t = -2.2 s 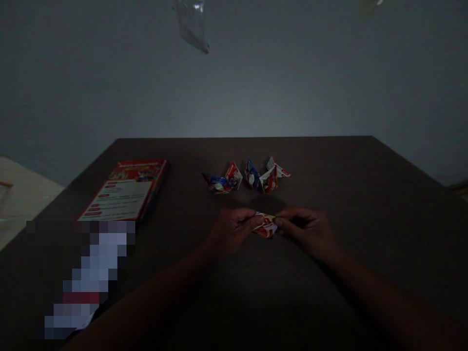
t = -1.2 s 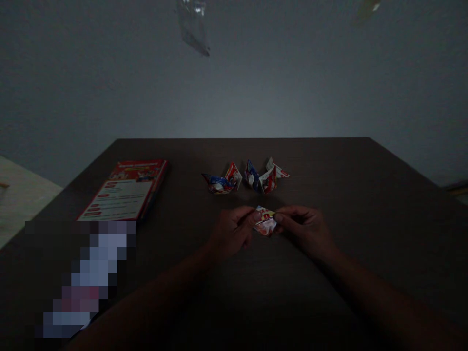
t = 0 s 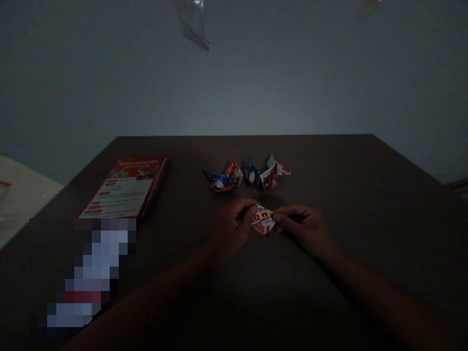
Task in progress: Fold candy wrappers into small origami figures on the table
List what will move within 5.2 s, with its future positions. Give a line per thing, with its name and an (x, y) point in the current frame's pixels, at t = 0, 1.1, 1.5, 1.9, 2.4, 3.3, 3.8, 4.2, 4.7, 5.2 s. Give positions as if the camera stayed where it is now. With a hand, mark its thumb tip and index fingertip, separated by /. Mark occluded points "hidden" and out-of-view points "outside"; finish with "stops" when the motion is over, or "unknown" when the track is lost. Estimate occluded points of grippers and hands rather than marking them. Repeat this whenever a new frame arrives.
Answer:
folded colorful printed paper: (263, 219) (269, 221) (268, 226) (271, 213) (266, 224) (264, 221) (266, 227) (266, 228) (267, 224) (271, 237)
left hand: (256, 210)/(260, 208) (266, 224)/(271, 221) (266, 221)/(268, 220) (254, 223)/(272, 208) (267, 224)/(270, 222) (276, 230)/(269, 232) (280, 238)/(271, 239) (279, 240)/(267, 241) (276, 233)/(276, 233) (281, 248)/(276, 249)
right hand: (272, 217)/(272, 217) (277, 225)/(268, 224) (276, 224)/(271, 226) (281, 210)/(280, 211) (276, 216)/(275, 224) (275, 221)/(272, 225) (276, 225)/(274, 227) (275, 226)/(274, 230) (278, 223)/(275, 225) (274, 229)/(271, 235)

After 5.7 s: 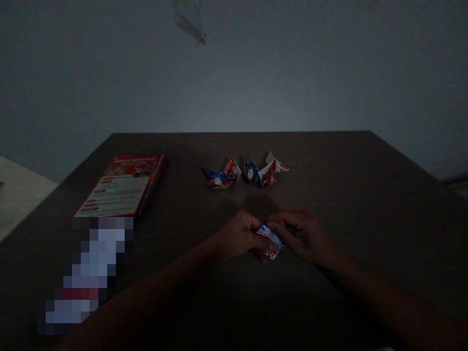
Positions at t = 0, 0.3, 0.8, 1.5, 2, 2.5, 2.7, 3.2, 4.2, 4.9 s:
folded colorful printed paper: (270, 241) (271, 245) (273, 241) (268, 228) (266, 225) (267, 217) (266, 217) (266, 224) (266, 220) (267, 219)
left hand: (279, 252)/(272, 250) (278, 255)/(273, 254) (282, 243)/(277, 248) (272, 221)/(270, 233) (266, 213)/(267, 222) (263, 208)/(265, 215) (263, 208)/(264, 212) (265, 217)/(266, 221) (258, 208)/(258, 210) (257, 208)/(257, 208)
right hand: (269, 227)/(268, 233) (267, 228)/(270, 236) (270, 223)/(273, 231) (271, 218)/(269, 221) (269, 217)/(267, 216) (265, 232)/(264, 221) (264, 234)/(263, 219) (269, 217)/(266, 217) (277, 209)/(273, 208) (279, 207)/(276, 206)

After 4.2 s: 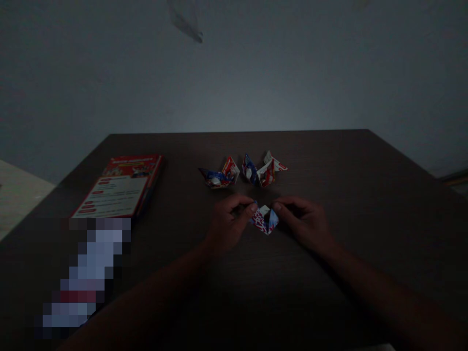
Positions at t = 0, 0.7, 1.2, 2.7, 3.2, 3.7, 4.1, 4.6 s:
folded colorful printed paper: (265, 218) (266, 217) (265, 223) (261, 220) (261, 219) (259, 220) (260, 209) (255, 206)
left hand: (256, 207)/(256, 208) (255, 207)/(256, 207) (263, 213)/(263, 205) (258, 222)/(255, 223) (259, 221)/(257, 221) (259, 219)/(255, 223) (256, 210)/(255, 212) (259, 211)/(250, 191)
right hand: (275, 208)/(272, 206) (277, 206)/(274, 205) (267, 213)/(266, 209) (267, 223)/(264, 224) (265, 222)/(264, 222) (265, 218)/(265, 223) (265, 214)/(267, 203) (266, 212)/(263, 208)

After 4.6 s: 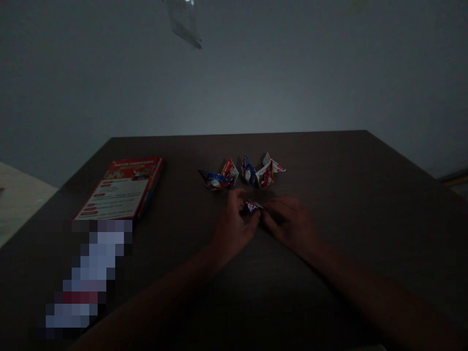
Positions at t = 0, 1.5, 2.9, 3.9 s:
folded colorful printed paper: (254, 208) (255, 220) (259, 225) (258, 225)
left hand: (257, 212)/(248, 192) (250, 217)/(252, 220) (258, 224)/(254, 209) (264, 239)/(254, 214)

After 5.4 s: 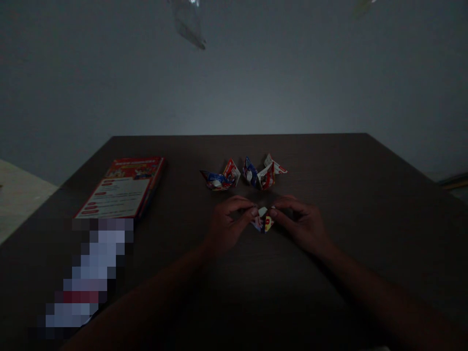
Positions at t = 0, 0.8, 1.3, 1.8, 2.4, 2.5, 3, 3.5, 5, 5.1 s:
folded colorful printed paper: (263, 219) (261, 203) (258, 207) (257, 212) (257, 212) (257, 212) (259, 212) (258, 211) (262, 225) (262, 225)
left hand: (257, 211)/(259, 210) (237, 199)/(238, 202) (235, 202)/(234, 206) (236, 209)/(233, 212) (236, 214)/(248, 217) (238, 216)/(249, 217) (249, 220)/(254, 214) (249, 217)/(253, 213) (259, 228)/(260, 225) (258, 229)/(260, 225)
right hand: (271, 213)/(270, 210) (286, 202)/(285, 202) (281, 202)/(283, 207) (276, 206)/(278, 211) (275, 209)/(272, 208) (274, 210)/(270, 209) (275, 219)/(269, 210) (275, 217)/(268, 213) (269, 230)/(262, 226) (269, 232)/(262, 227)

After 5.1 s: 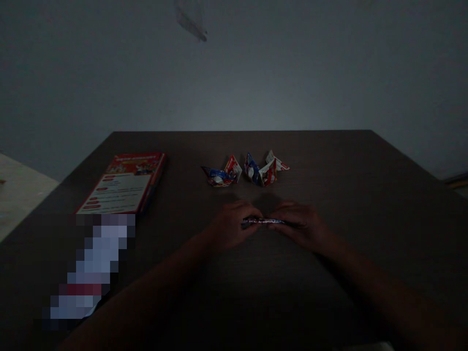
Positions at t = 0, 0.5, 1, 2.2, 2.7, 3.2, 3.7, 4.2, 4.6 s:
folded colorful printed paper: (263, 221) (262, 222) (261, 222) (259, 225) (259, 226) (259, 228) (262, 217) (266, 195) (253, 203)
left hand: (260, 225)/(262, 221) (260, 224)/(261, 222) (260, 224)/(261, 222) (259, 226)/(258, 230) (260, 226)/(258, 230) (261, 227)/(260, 232) (260, 223)/(266, 214) (268, 229)/(268, 203) (263, 216)/(261, 214)
right hand: (271, 228)/(264, 223) (272, 229)/(263, 225) (271, 228)/(264, 223) (268, 230)/(262, 227) (268, 232)/(262, 230) (267, 235)/(262, 233) (271, 225)/(266, 224) (277, 215)/(269, 201) (274, 219)/(273, 192)

